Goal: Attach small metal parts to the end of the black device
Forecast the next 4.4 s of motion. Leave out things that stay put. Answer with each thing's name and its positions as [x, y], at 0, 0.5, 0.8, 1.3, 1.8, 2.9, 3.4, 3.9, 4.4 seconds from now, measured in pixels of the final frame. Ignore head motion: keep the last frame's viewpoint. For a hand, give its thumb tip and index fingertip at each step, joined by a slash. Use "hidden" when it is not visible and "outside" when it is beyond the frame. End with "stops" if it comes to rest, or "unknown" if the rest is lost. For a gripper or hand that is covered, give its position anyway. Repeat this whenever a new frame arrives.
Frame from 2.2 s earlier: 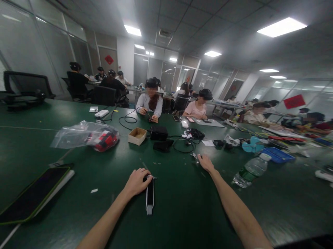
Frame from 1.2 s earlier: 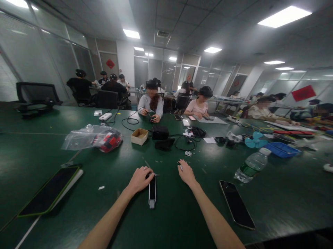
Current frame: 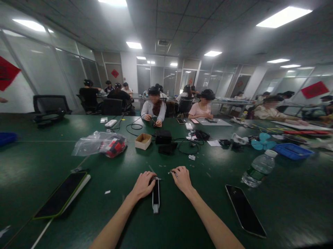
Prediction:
right hand: [173, 172]/[171, 171] [173, 172]/[170, 172] [175, 170]/[171, 169] [166, 176]/[162, 175] [165, 178]/[162, 178] [163, 181]/[162, 180] stops

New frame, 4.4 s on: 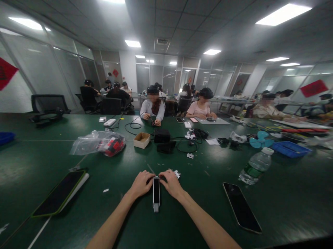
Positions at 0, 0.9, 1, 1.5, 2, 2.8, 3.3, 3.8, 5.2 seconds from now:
small silver metal bracket: [177, 174] [175, 174] [176, 173] [186, 168] hidden hidden hidden hidden hidden
right hand: [160, 180]/[158, 178] [176, 178]/[173, 171] [176, 175]/[174, 171] [186, 169]/[185, 167] [177, 171]/[175, 171] [177, 172]/[177, 172] [178, 173]/[177, 173] [178, 173]/[179, 173] [182, 172]/[179, 172]

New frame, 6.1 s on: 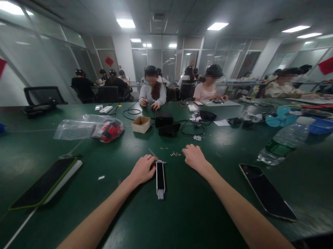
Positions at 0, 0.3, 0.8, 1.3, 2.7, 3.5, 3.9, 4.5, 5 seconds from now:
right hand: [187, 155]/[184, 155] [185, 155]/[181, 154] [185, 153]/[182, 154] [175, 155]/[175, 155] [172, 155]/[172, 155] [169, 160]/[167, 161] [168, 161]/[166, 162] stops

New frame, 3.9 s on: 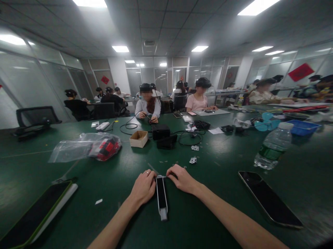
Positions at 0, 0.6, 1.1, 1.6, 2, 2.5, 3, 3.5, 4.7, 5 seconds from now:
right hand: [169, 176]/[167, 177] [170, 176]/[166, 177] [169, 178]/[166, 177] [171, 179]/[167, 177] [169, 179]/[167, 177] [169, 179]/[167, 177] [170, 179]/[167, 177] [168, 178]/[166, 177] [183, 163]/[179, 161] [179, 167]/[178, 165]

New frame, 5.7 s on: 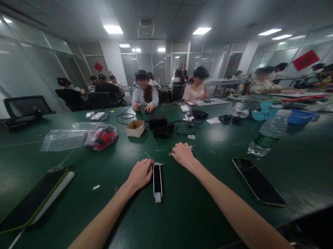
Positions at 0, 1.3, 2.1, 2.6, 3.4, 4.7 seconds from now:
right hand: [172, 153]/[174, 154] [167, 165]/[163, 165] [166, 167]/[164, 165] [163, 166]/[163, 166] [168, 167]/[166, 167] [168, 164]/[165, 164]

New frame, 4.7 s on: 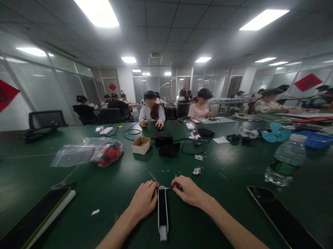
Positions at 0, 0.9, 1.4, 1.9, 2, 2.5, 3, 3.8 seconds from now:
right hand: [175, 188]/[172, 188] [172, 187]/[168, 188] [171, 186]/[168, 186] [172, 190]/[168, 187] [171, 190]/[168, 187] [171, 190]/[167, 188] [170, 190]/[166, 188] [168, 190]/[166, 189]

